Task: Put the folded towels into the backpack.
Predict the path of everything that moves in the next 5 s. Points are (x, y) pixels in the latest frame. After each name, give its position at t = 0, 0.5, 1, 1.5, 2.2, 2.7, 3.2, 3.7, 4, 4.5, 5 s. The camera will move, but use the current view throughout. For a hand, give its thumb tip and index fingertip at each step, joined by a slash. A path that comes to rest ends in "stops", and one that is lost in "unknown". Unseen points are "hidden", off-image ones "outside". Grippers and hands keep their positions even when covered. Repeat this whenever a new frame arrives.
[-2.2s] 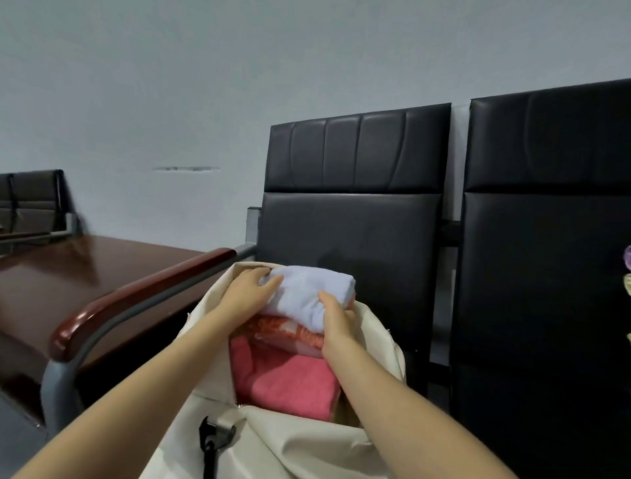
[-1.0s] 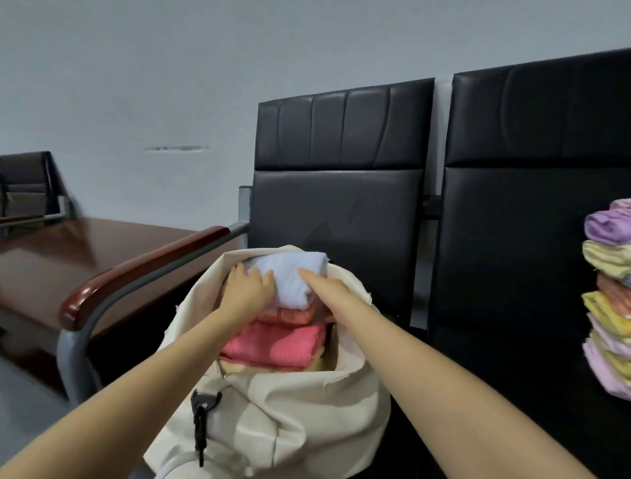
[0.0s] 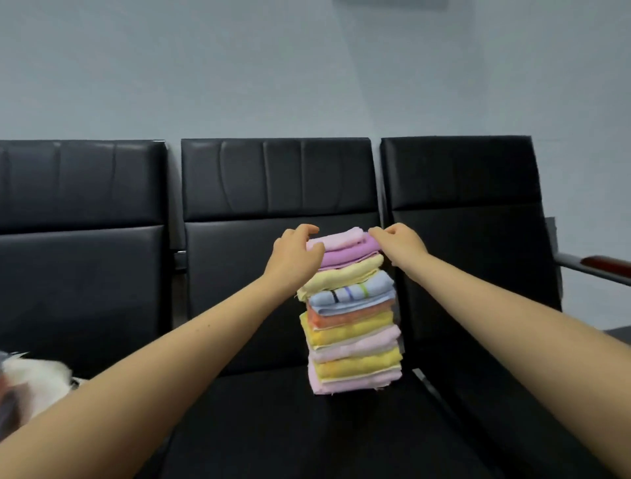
pink, purple and pale yellow folded towels: (340, 257) (332, 270) (328, 275) (316, 279) (208, 244) outside outside outside outside outside outside
left hand: (315, 243)/(317, 227) (328, 268)/(333, 284) (318, 279)/(315, 295) (308, 286)/(314, 276) (84, 309)/(113, 320) outside outside outside outside outside outside
right hand: (371, 229)/(378, 244) (361, 238)/(357, 268) (341, 263)/(353, 258) (327, 269)/(341, 270) (186, 216)/(210, 222) outside outside outside outside outside (121, 379)/(118, 385)

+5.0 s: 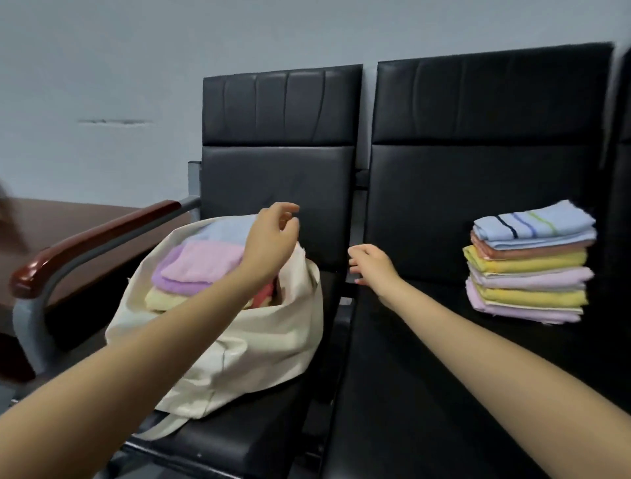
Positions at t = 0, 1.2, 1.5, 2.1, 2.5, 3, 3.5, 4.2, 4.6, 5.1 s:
striped blue, orange and yellow folded towels: (530, 239) (513, 235) (511, 237) (510, 241) (496, 210) (343, 194) (237, 175) (233, 217) (236, 209) (236, 209)
pink, yellow and pink folded towels: (529, 296) (529, 296) (529, 296) (529, 296) (529, 296) (529, 296) (529, 296) (529, 296) (529, 296) (513, 283)
left hand: (292, 219)/(300, 207) (499, 238)/(506, 236) (494, 241)/(498, 245) (497, 246)/(501, 238) (447, 226)/(443, 223) (285, 203)/(307, 211) (171, 142)/(204, 165) (208, 200)/(181, 188) (323, 220)/(330, 219) (489, 263)/(455, 269)
right hand: (351, 249)/(346, 253) (532, 221)/(541, 232) (522, 222)/(530, 234) (530, 237)/(527, 249) (539, 197)/(529, 201) (381, 178)/(368, 187) (251, 163)/(251, 175) (240, 204)/(283, 204) (369, 222)/(358, 227) (567, 247)/(572, 269)

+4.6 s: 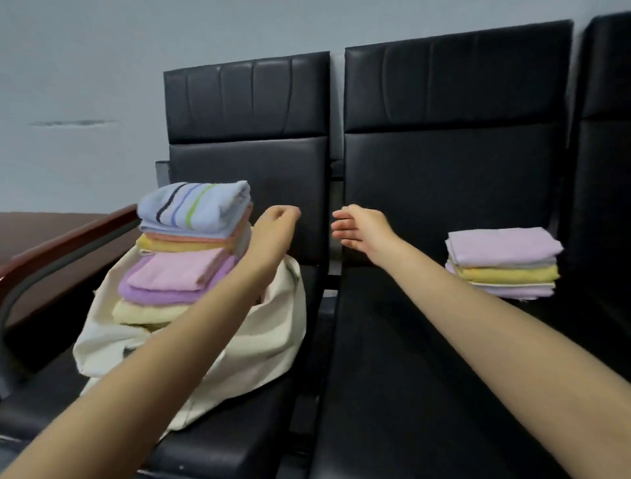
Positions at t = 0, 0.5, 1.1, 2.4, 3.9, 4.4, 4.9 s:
cream backpack: (202, 346) (202, 346) (202, 346) (202, 346) (202, 346) (206, 346) (188, 335)
pink, yellow and pink folded towels: (503, 263) (501, 259) (497, 279) (172, 260) hidden (173, 264) (147, 250)
left hand: (295, 214)/(302, 212) (465, 246)/(434, 253) (485, 258)/(478, 271) (123, 238)/(134, 249) unknown
right hand: (343, 213)/(333, 219) (538, 224)/(544, 245) (525, 280)/(522, 283) (161, 242)/(213, 232) (234, 330)/(245, 304) (217, 326)/(233, 323) (207, 252)/(237, 263)

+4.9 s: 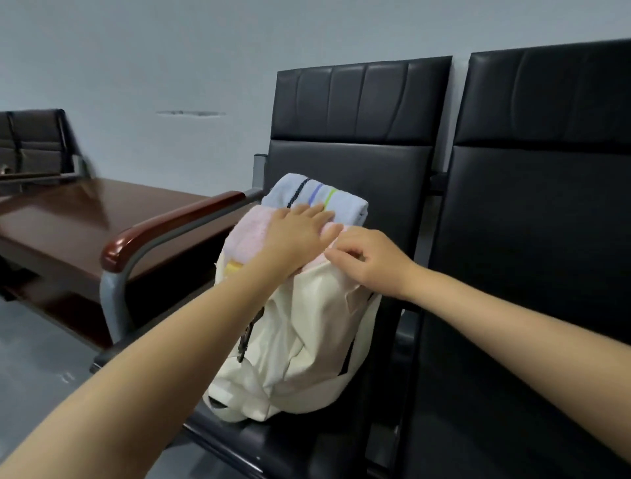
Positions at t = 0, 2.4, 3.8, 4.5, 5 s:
cream backpack: (291, 331) (294, 320) (287, 314) (283, 316) (290, 312)
pink, yellow and pink folded towels: (251, 237) (256, 254) stops
left hand: (333, 228)/(331, 210) (325, 198)/(320, 209) (284, 186)/(298, 176) (238, 200)/(250, 186) (208, 259)/(212, 268)
right hand: (324, 252)/(345, 269) (362, 206)/(361, 211) (321, 206)/(343, 201) (268, 211)/(291, 207) (221, 235)/(255, 210)

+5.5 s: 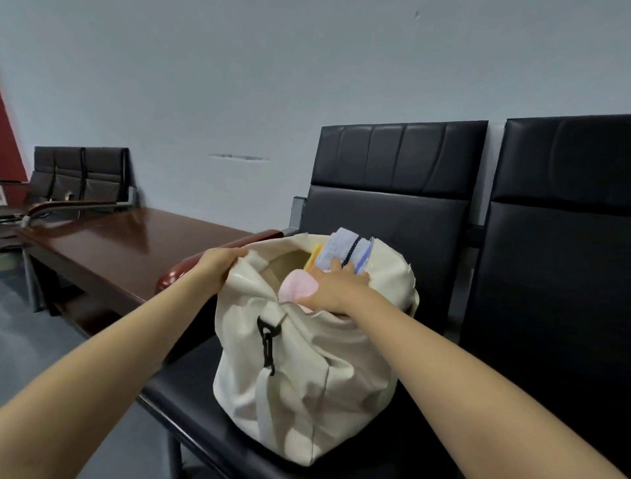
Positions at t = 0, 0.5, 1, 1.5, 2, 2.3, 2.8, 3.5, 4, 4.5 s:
cream backpack: (314, 346) (314, 356) (324, 365) (318, 349) (318, 344) (317, 343) (325, 354) (316, 346) (319, 353) (319, 355)
left hand: (249, 256)/(251, 258) (287, 260)/(286, 263) (298, 299)/(278, 311) (293, 252)/(287, 244) (300, 251)/(285, 249) (338, 226)/(333, 238) (314, 270)/(299, 284) (292, 227)/(277, 238) (323, 256)/(313, 265) (324, 251)/(320, 265)
right hand: (292, 302)/(309, 270) (312, 288)/(311, 265) (315, 291)/(317, 267) (337, 260)/(330, 248) (326, 270)/(329, 245) (326, 276)/(328, 255) (366, 259)/(387, 263) (309, 285)/(332, 259) (334, 295)/(326, 292) (367, 279)/(365, 282)

